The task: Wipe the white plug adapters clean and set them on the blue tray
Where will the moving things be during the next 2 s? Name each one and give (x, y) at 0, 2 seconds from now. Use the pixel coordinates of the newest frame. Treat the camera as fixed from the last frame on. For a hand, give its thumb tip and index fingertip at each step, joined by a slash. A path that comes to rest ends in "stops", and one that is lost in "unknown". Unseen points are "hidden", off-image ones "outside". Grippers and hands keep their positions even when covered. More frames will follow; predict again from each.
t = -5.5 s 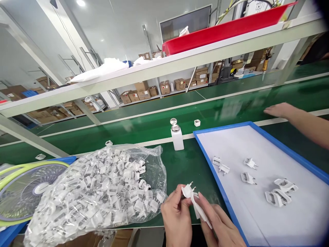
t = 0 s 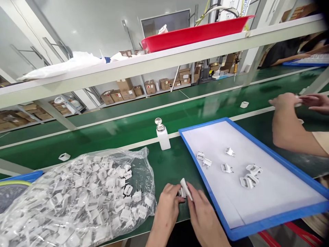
white wiping cloth: (187, 189) (202, 220)
white plug adapter: (181, 192) (188, 212)
left hand: (176, 195)/(186, 189) (195, 221)/(201, 213)
right hand: (192, 198)/(186, 182) (207, 212)/(205, 192)

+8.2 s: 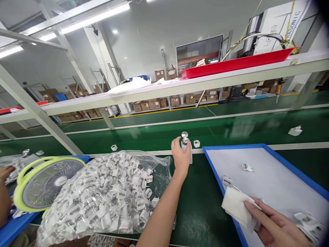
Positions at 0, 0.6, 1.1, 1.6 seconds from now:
white wiping cloth: hidden (187, 136) (184, 141) (216, 187)
left hand: (187, 143)/(183, 138) (188, 140)/(186, 139) (190, 184)/(191, 175) (156, 203)/(161, 203)

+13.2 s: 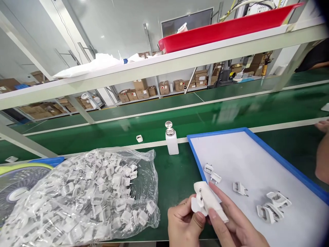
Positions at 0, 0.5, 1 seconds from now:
white plug adapter: (198, 204) (193, 193) (192, 192)
left hand: (205, 212)/(206, 205) (201, 200)/(191, 181) (197, 201)/(188, 184)

